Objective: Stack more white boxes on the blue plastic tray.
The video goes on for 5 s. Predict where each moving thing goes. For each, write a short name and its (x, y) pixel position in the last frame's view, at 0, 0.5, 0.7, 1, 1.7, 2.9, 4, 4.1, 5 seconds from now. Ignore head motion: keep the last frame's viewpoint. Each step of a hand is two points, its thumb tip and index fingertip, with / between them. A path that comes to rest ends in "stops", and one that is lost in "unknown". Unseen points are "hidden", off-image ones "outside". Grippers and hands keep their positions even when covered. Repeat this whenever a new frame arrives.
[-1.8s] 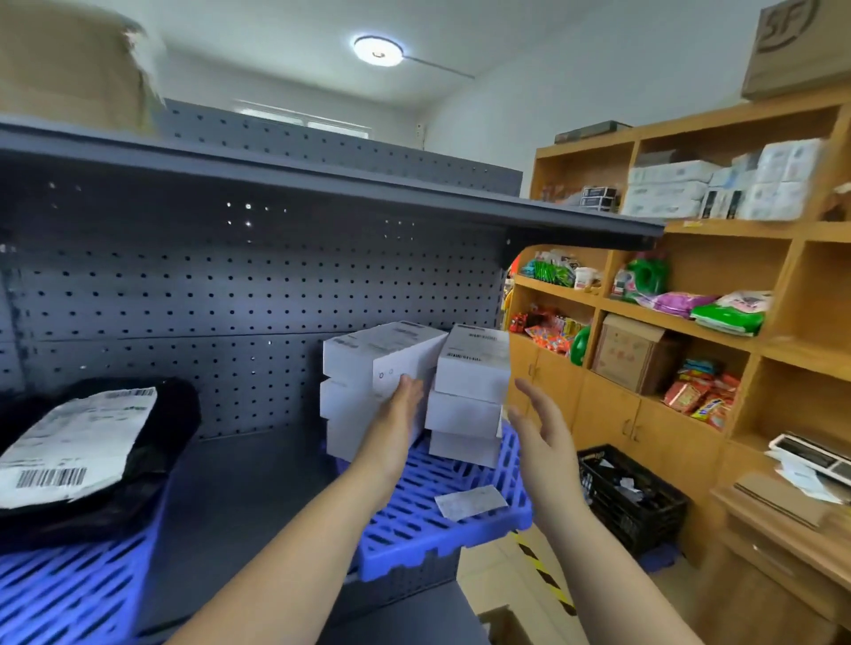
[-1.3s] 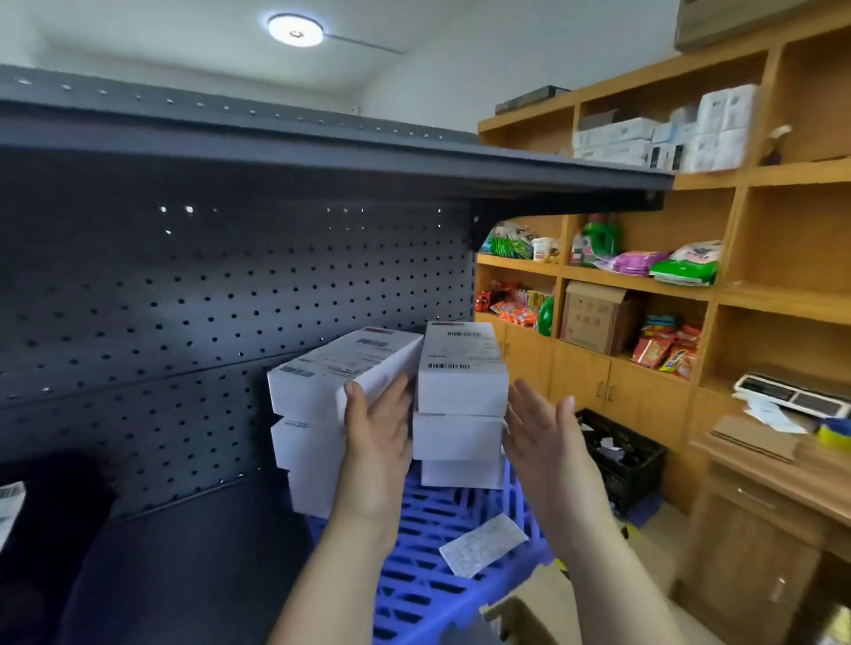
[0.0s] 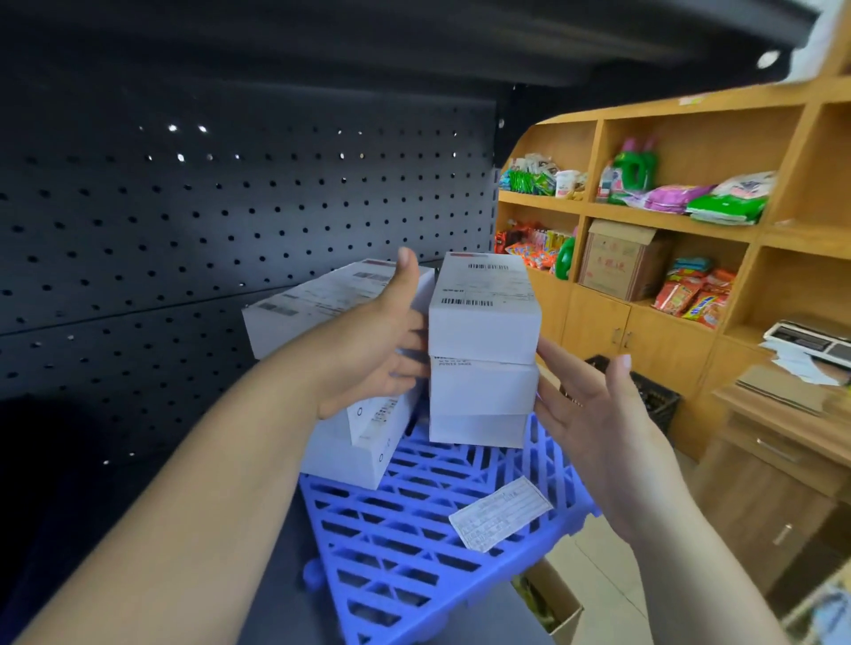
left hand: (413, 251)/(461, 334) (405, 243)/(450, 348) (408, 244)/(445, 357) (390, 227)/(435, 353) (397, 242)/(429, 345) (433, 276)/(465, 337) (442, 284)/(480, 332) (438, 281)/(487, 333) (385, 319)/(425, 317)
right hand: (605, 351)/(529, 340) (613, 377)/(516, 341) (642, 376)/(542, 347) (621, 383)/(533, 348) (593, 365)/(531, 338) (584, 361)/(524, 330) (596, 353)/(533, 333) (595, 361)/(542, 335) (613, 350)/(536, 322)

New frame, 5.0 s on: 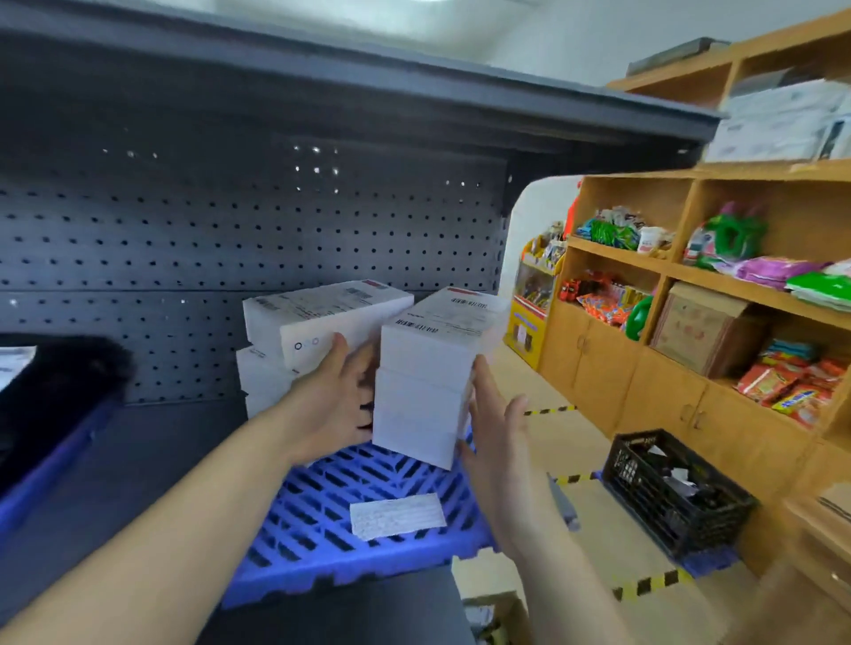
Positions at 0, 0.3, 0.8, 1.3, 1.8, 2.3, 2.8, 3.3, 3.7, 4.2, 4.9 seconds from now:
stack of three white boxes: (431, 375) (434, 377) (446, 379) (471, 376) stops
left hand: (342, 328)/(390, 335) (357, 334)/(403, 340) (416, 369)/(449, 355) (435, 372)/(465, 352) (433, 352)/(462, 335) (440, 350)/(478, 343) (431, 360)/(453, 341) (451, 366)/(447, 341) (449, 368)/(459, 341) (448, 373)/(462, 350) (397, 326)/(422, 326)
right hand: (504, 389)/(469, 355) (502, 388)/(478, 351) (575, 369)/(505, 350) (591, 362)/(520, 343) (578, 363)/(510, 342) (563, 360)/(507, 336) (568, 361)/(514, 340) (578, 365)/(523, 342) (578, 365)/(524, 340) (578, 362)/(528, 340) (552, 332)/(522, 315)

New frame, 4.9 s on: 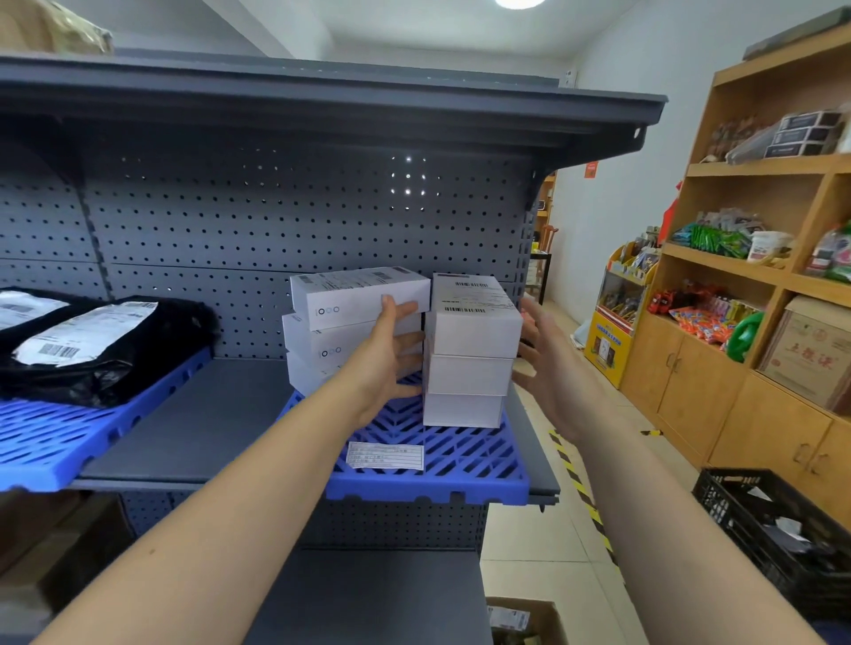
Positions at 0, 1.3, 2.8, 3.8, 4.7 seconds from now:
stack of three white boxes: (352, 335) (325, 330) (303, 330) stops
left hand: (389, 294)/(421, 301) (263, 264)/(285, 268) (247, 288)/(288, 289) (244, 296)/(290, 291) (242, 294)/(292, 295)
right hand: (527, 307)/(512, 295) (322, 292)/(330, 286) (311, 303)/(331, 301) (316, 327)/(317, 311) (311, 335)/(318, 314)

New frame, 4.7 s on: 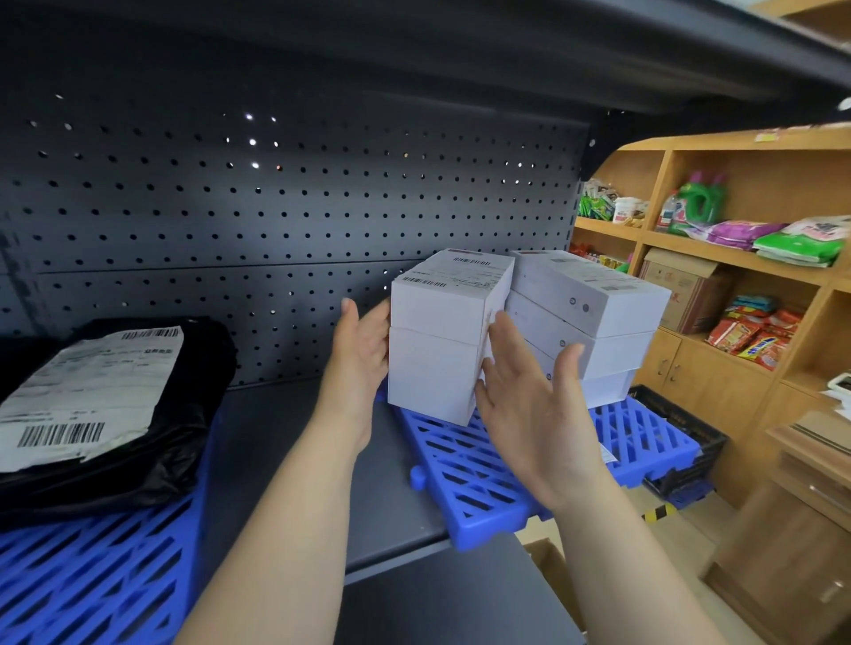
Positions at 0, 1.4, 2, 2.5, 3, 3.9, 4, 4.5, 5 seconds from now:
stack of three white boxes: (589, 328) (589, 328) (589, 328) (589, 328) (589, 328) (588, 330) (585, 329) (573, 331) (607, 331)
stack of three white boxes: (447, 335) (498, 339) (543, 347) (544, 349) (544, 349) (519, 347) (512, 346) (536, 342) (533, 344)
left hand: (353, 297)/(409, 291) (414, 324)/(451, 304) (473, 347)/(508, 314) (491, 339)/(502, 317) (452, 320)/(488, 314) (451, 315)/(478, 320) (454, 310)/(468, 316) (471, 301)/(494, 302) (466, 324)/(482, 314)
right hand: (553, 339)/(491, 311) (607, 319)/(526, 306) (636, 323)/(550, 315) (649, 386)/(604, 319) (732, 284)/(717, 252) (624, 283)/(596, 297) (618, 289)/(594, 299) (624, 284)/(572, 294) (716, 297)/(625, 294)

